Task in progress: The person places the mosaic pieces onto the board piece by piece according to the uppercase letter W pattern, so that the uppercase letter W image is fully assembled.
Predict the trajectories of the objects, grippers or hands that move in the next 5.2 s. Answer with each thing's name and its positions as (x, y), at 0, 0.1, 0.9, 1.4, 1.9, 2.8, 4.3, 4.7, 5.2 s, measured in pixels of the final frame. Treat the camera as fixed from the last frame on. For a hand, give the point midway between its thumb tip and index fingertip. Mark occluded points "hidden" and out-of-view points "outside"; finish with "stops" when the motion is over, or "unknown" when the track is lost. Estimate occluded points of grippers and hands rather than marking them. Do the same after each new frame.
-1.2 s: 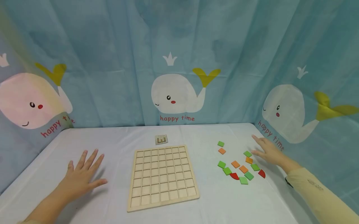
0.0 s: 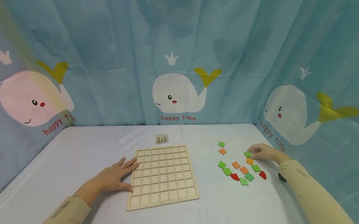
green square tile: (247, 154) (248, 154) (239, 145) (226, 144) (211, 150) (189, 158) (178, 161) stops
right hand: (248, 156) (249, 156) (239, 148) (225, 148) (209, 153) (187, 161) (175, 161) (186, 155) (210, 148)

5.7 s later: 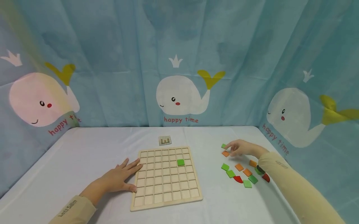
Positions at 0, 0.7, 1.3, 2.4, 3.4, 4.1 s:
orange square tile: (225, 154) (226, 154) (227, 155) (217, 150) (196, 157) (185, 166)
right hand: (224, 154) (224, 157) (226, 159) (215, 153) (193, 159) (182, 169)

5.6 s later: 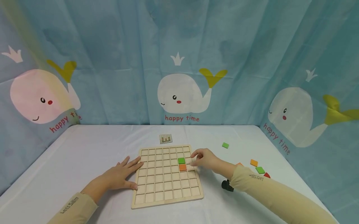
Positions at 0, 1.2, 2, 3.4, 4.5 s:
green square tile: (226, 166) (226, 166) (226, 166) (225, 166) (220, 155)
right hand: (187, 162) (219, 152) (224, 167) (225, 168) (220, 159)

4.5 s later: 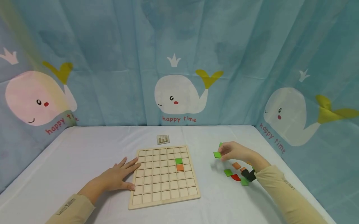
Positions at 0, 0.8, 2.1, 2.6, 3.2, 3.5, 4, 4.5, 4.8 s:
green square tile: (217, 155) (198, 159) (183, 173) stops
right hand: (216, 158) (196, 162) (181, 176) (180, 177) (179, 177) (180, 177) (192, 166) (210, 159) (222, 163)

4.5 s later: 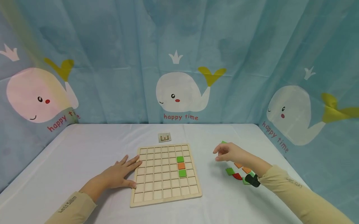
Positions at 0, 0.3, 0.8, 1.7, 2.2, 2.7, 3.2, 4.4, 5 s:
red quarter-circle tile: (237, 176) (237, 176) (237, 176) (236, 176) (235, 170) (232, 166) (226, 162) (206, 161) (195, 172)
right hand: (212, 158) (223, 162) (236, 170) (235, 179) (234, 174) (230, 169) (223, 162) (204, 162) (193, 172)

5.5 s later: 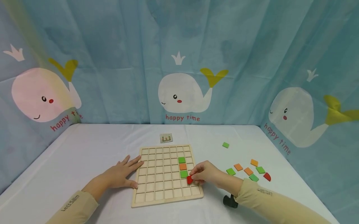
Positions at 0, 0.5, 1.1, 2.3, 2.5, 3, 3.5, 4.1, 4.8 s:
right hand: (187, 179) (182, 182) (182, 182) (202, 163) (212, 154) (223, 144) (224, 145) (223, 148) (223, 148)

